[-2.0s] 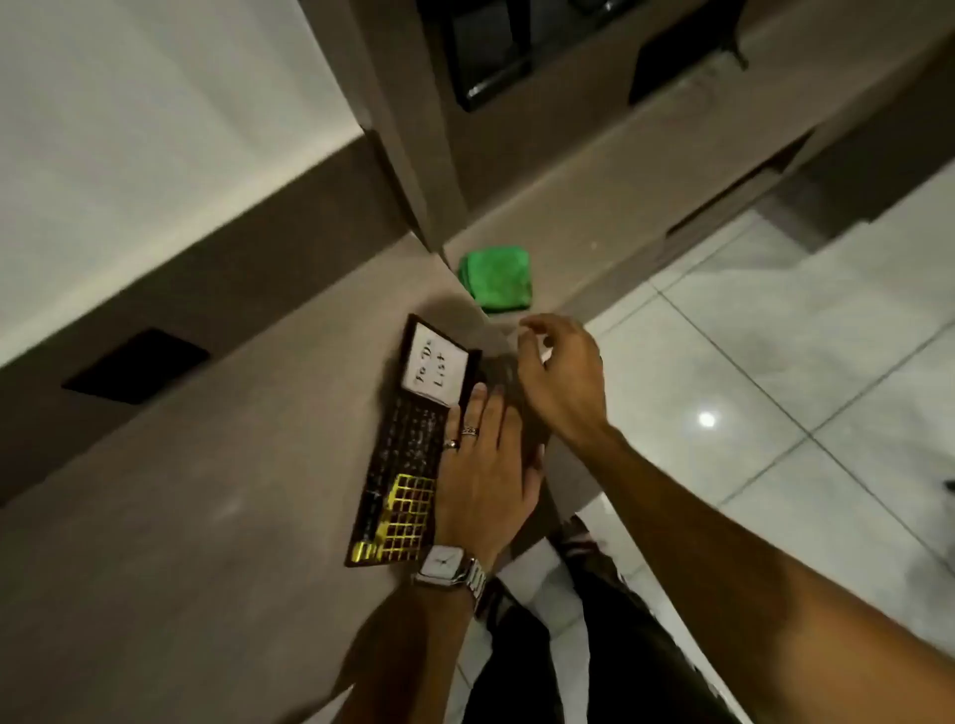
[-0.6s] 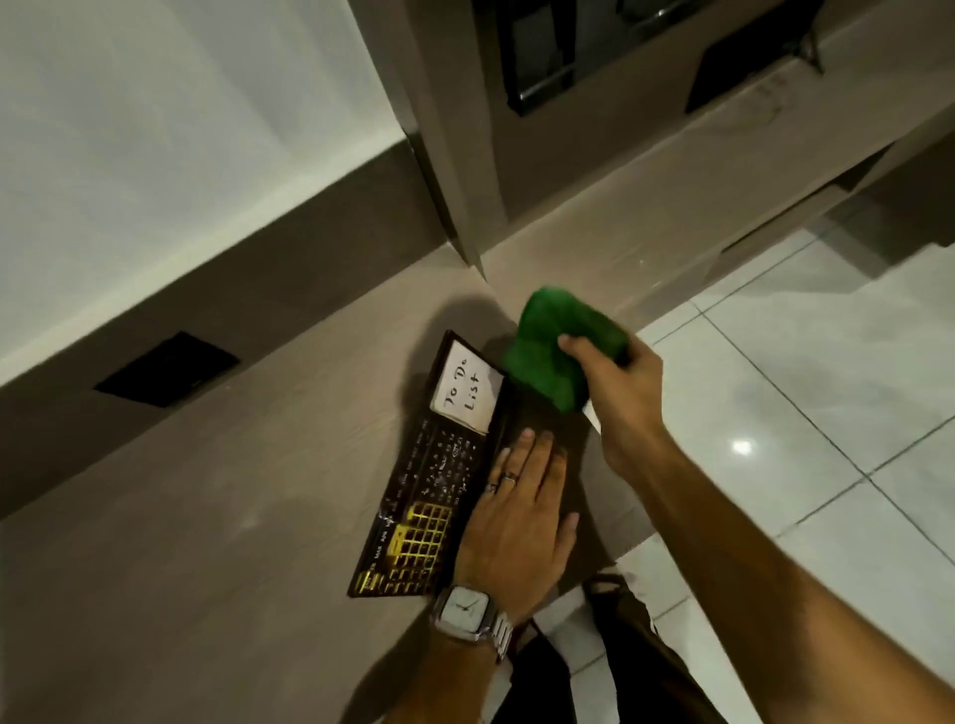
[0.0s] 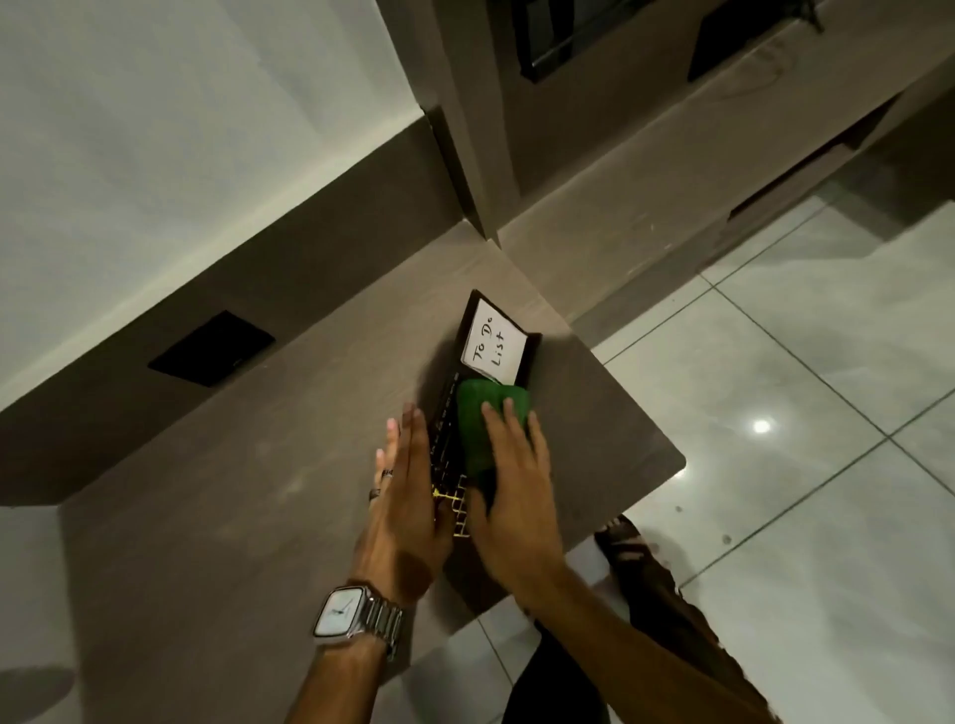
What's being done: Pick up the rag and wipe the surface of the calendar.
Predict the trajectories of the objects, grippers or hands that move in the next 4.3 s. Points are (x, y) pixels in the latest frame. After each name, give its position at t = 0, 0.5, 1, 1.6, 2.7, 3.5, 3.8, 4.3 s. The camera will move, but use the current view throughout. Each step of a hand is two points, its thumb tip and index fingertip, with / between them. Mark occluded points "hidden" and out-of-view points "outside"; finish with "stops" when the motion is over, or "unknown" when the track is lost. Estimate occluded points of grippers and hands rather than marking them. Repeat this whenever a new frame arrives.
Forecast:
green rag: (492, 421) (482, 445) (491, 406) (520, 459) (553, 336) (483, 491) (500, 484) (461, 455)
right hand: (469, 481)/(491, 399) (471, 525)/(457, 440) (496, 470)/(466, 402) (519, 530)/(480, 475) (550, 341)/(586, 330) (482, 543)/(491, 507) (512, 524)/(509, 474) (490, 509)/(438, 480)

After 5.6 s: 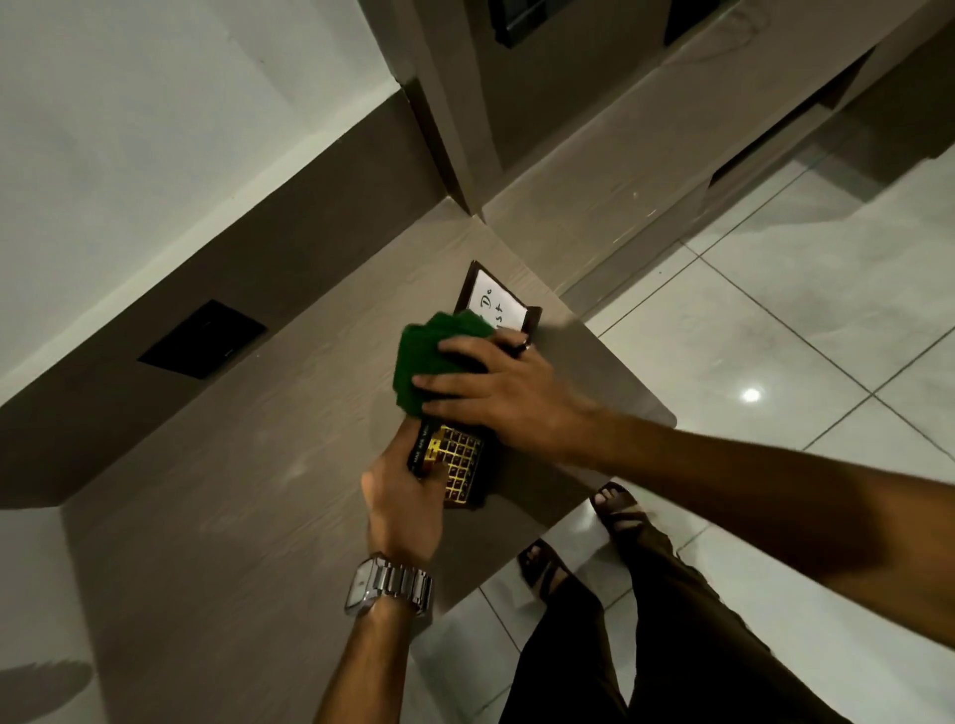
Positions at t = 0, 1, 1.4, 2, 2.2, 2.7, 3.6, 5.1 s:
green rag: (439, 363) (482, 422) (490, 494) (483, 481) (528, 376) (503, 435) (488, 459) (487, 508)
left hand: (443, 463)/(429, 410) (432, 465)/(405, 393) (436, 459)/(404, 389) (439, 459)/(407, 384) stops
right hand: (481, 412)/(425, 390) (507, 468)/(478, 406) (508, 548)/(469, 522) (508, 491)/(467, 469) (523, 390)/(529, 362) (494, 455)/(519, 415) (493, 481)/(507, 443) (491, 524)/(500, 489)

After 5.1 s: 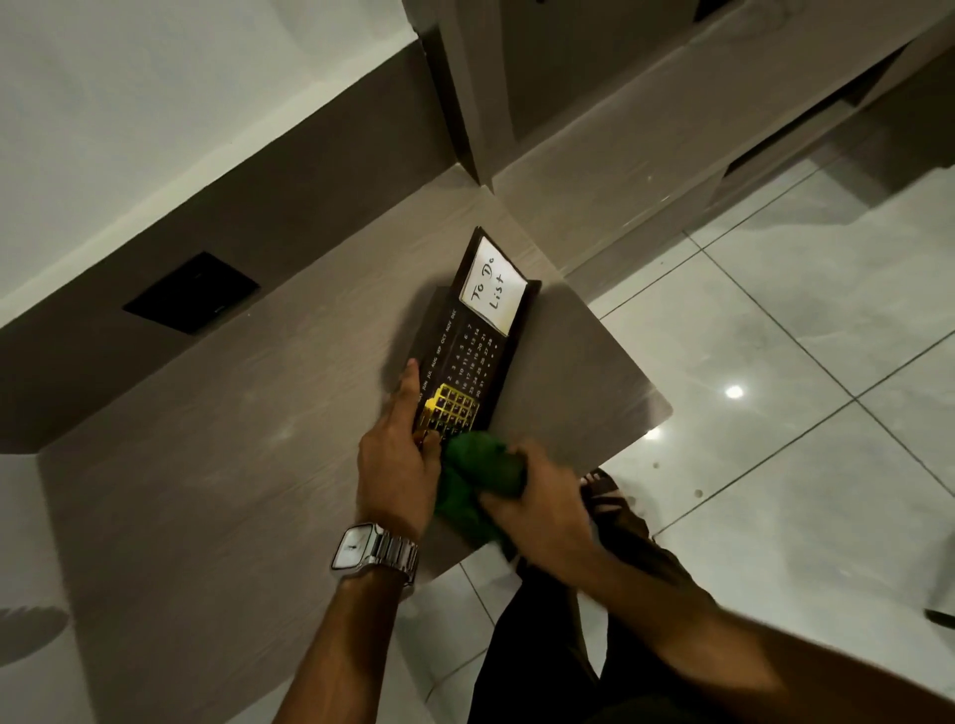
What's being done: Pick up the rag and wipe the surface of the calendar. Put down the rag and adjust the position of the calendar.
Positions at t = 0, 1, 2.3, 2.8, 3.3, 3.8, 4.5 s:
green rag: (479, 484) (504, 384) (585, 328) (597, 200) (544, 214) stops
dark desk calendar with to-do note: (469, 355) (468, 355) (451, 350) (442, 355) (442, 355) (438, 352) (398, 365)
left hand: (437, 432)/(406, 351) (433, 432)/(408, 353) (438, 411)/(371, 339) (605, 382)/(574, 330) (600, 395)/(572, 334) (555, 382)/(543, 328) (300, 424)/(302, 415)
right hand: (480, 499)/(492, 466) (508, 416)/(513, 367) (596, 333)/(594, 302) (608, 207)/(609, 179) (578, 260)/(534, 228) (484, 236)/(466, 235) (472, 267)/(459, 280)

